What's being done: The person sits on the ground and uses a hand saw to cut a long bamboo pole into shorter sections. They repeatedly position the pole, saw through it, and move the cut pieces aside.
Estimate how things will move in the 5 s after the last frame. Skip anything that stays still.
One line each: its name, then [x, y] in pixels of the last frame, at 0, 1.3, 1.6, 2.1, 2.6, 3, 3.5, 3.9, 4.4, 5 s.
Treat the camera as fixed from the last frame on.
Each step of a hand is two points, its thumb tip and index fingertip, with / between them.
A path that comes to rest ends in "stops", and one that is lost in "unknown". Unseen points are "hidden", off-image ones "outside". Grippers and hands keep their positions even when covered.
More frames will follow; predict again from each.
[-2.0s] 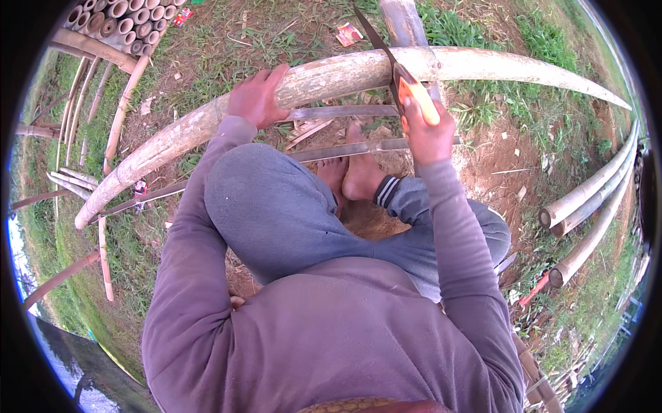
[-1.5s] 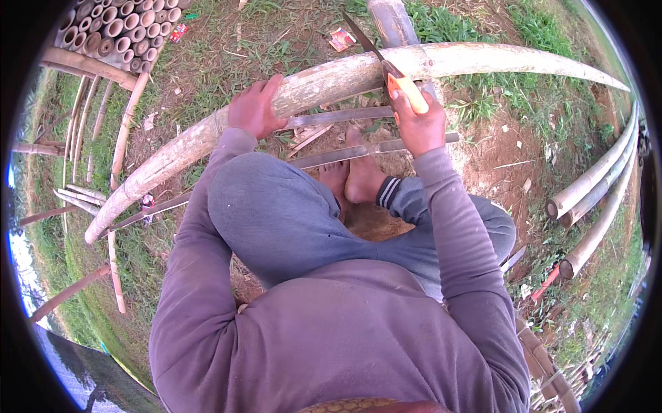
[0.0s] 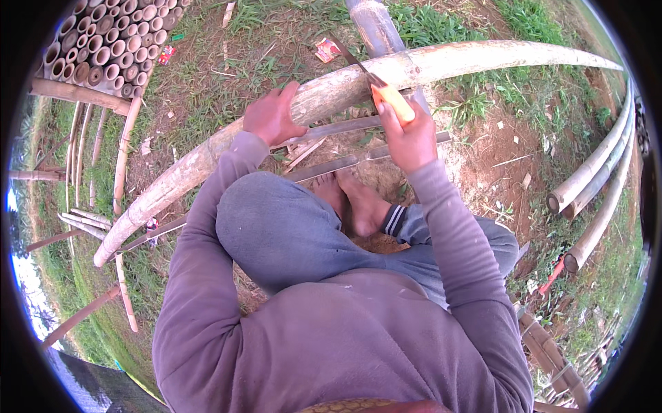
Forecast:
hand saw with orange handle: [374, 81] [421, 185] [376, 89] [379, 96] [372, 95] [384, 103] [386, 108] [420, 199] stops
short mottled bamboo section: [228, 142] [223, 148] [222, 149] [222, 149] [222, 149] [215, 151] [223, 145] [218, 147] stops
long thin bamboo strip: [290, 178] [290, 178] [246, 163] [242, 165] [202, 237] [174, 280] stops
left hand: [302, 131]/[295, 84] [302, 133]/[293, 88] [310, 161]/[311, 131] [266, 149]/[273, 147] [198, 231]/[202, 230] [290, 137]/[271, 98] [294, 135]/[282, 94] [287, 140]/[275, 96] stops
right hand: [385, 113]/[394, 115] [433, 237]/[441, 226] [384, 122]/[392, 121] [393, 121]/[395, 123] [394, 118]/[394, 120] [405, 140]/[408, 122] [395, 142]/[406, 122] [427, 245]/[442, 215] [422, 243]/[438, 213] [417, 242]/[436, 212]

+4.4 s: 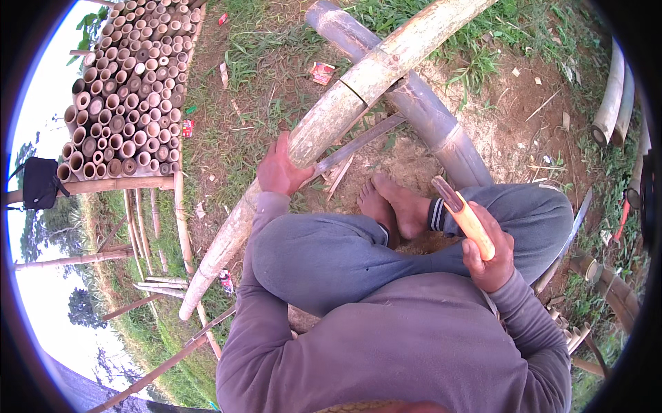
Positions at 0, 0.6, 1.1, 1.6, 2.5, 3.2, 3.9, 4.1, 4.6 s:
hand saw with orange handle: [441, 188] [440, 187] [436, 187] [423, 170] [375, 99] [419, 167] [380, 117] [380, 126] [560, 111]
short mottled bamboo section: [261, 188] [261, 187] [258, 187] [263, 183] [258, 178] [258, 185] [259, 186] [256, 189] [250, 198]
left hand: [312, 167]/[287, 131] [312, 167]/[287, 132] [308, 167]/[284, 131] [308, 167]/[284, 132] [308, 163]/[284, 126] [308, 170]/[285, 136] [308, 171]/[286, 136] [306, 173]/[284, 137] [300, 182]/[274, 140]
right hand: [461, 233]/[469, 196] [455, 233]/[466, 196] [453, 232]/[464, 195] [443, 218]/[453, 180] [380, 129]/[388, 105] [437, 220]/[447, 203] [402, 171]/[414, 162] [399, 169]/[411, 158] [556, 139]/[566, 140]

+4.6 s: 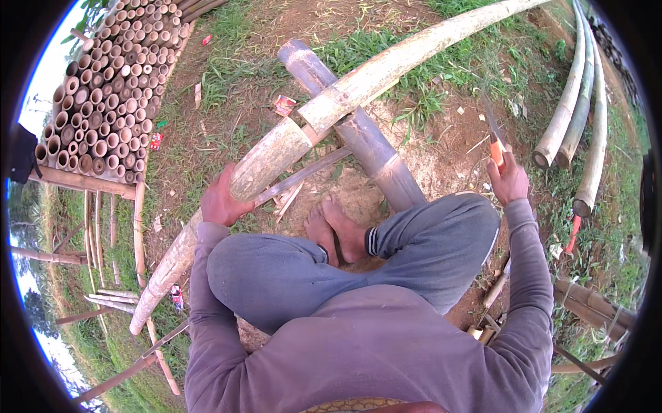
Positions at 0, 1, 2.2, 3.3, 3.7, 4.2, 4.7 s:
hand saw with orange handle: [494, 139] hidden hidden hidden [449, 146] stops
short mottled bamboo section: [207, 215] [220, 215] [192, 321] outside outside stops
long mottled bamboo pole: [419, 46] [419, 46] [419, 46] [419, 46] [419, 46] [419, 46] [432, 27]
left hand: [252, 201]/[234, 162] [167, 303]/[178, 286] outside/[200, 407] outside outside [234, 204]/[227, 170] [377, 100]/[360, 66]
right hand: [488, 163]/[500, 164] [408, 58]/[392, 60] [220, 21]/[222, 35] [273, 397]/[241, 395] [264, 284]/[251, 268] [337, 230]/[331, 214] [325, 243]/[328, 228]

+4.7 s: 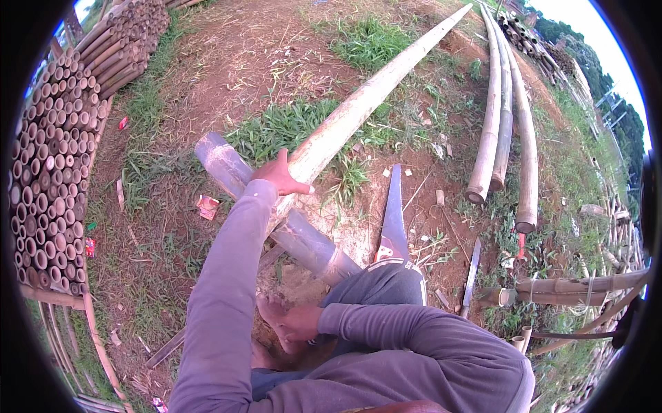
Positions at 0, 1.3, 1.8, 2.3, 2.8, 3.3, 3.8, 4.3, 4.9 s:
long mottled bamboo pole: [357, 108] [217, 250] [209, 322] [192, 314] [233, 234] stops
long thin bamboo strip: outside outside outside outside [211, 412] [181, 408] outside outside [169, 406]
left hand: [304, 194]/[280, 154] [171, 408]/[158, 373] outside/[145, 410] [146, 405]/[145, 388] [218, 396]/[222, 408] [190, 372]/[187, 372] [191, 391]/[187, 390] [175, 392]/[172, 390] [170, 386]/[168, 384]
right hand: [288, 341]/[285, 325] [174, 346]/[170, 333] [307, 190]/[285, 189] [195, 302]/[203, 305] [228, 330]/[231, 323] [234, 330]/[219, 320] [256, 317]/[235, 309] [246, 316]/[226, 308] [242, 315]/[225, 304]

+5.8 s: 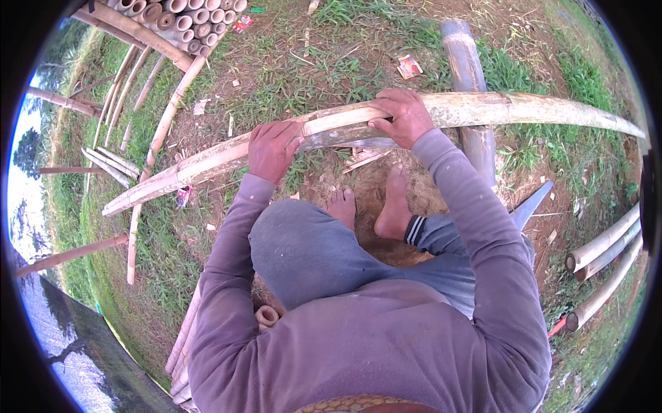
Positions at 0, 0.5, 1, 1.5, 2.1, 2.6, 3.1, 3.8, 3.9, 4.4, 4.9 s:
hand saw with orange handle: [525, 210] [525, 210] [536, 217] [568, 200] [444, 188] [432, 168] [429, 161] [467, 174] [474, 180] [504, 182] [503, 168]
long mottled bamboo pole: [378, 116] [378, 116] [378, 116] [378, 116] [378, 116] [378, 116] [378, 116] [378, 116] [378, 116] [421, 107] [404, 114]
long thin bamboo strip: [259, 139] [303, 125] [300, 124] [280, 134] [265, 140] [262, 140] [263, 139] [263, 188] [257, 199] [262, 196] [262, 196]
left hand: [300, 140]/[297, 122] [293, 141]/[295, 124] [291, 138]/[293, 120] [295, 136]/[295, 121] [299, 136]/[301, 118] [299, 135]/[302, 117] [300, 135]/[302, 117] [302, 185]/[298, 166] [306, 193]/[298, 175] [210, 162]/[234, 146] [220, 151]/[237, 135]
right hand: [378, 122]/[378, 100] [515, 225]/[518, 219] [466, 220]/[471, 218] [543, 237]/[546, 233] [433, 213]/[442, 205] [427, 198]/[431, 194] [425, 192]/[430, 188] [458, 205]/[462, 199] [464, 211]/[471, 201] [469, 212]/[474, 206] [484, 210]/[489, 207]

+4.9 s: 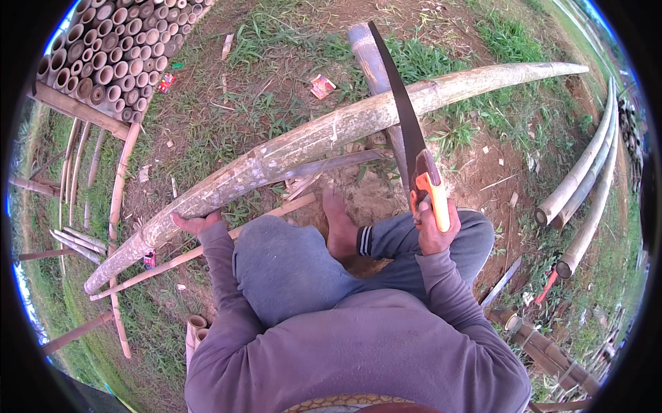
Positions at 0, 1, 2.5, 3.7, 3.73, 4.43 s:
hand saw with orange handle: [420, 160] [405, 166] [392, 161] [410, 215] [412, 218] [394, 181]
long mottled bamboo pole: [326, 134] [318, 127] [317, 122] stops
left hand: [169, 214]/[182, 195] [213, 204]/[220, 204] [272, 176]/[255, 138] [288, 173]/[274, 141] stops
right hand: [422, 203]/[427, 199] [412, 206]/[416, 204] [410, 200]/[415, 190] [420, 251]/[428, 226] [423, 260]/[431, 236] [408, 220]/[414, 198]

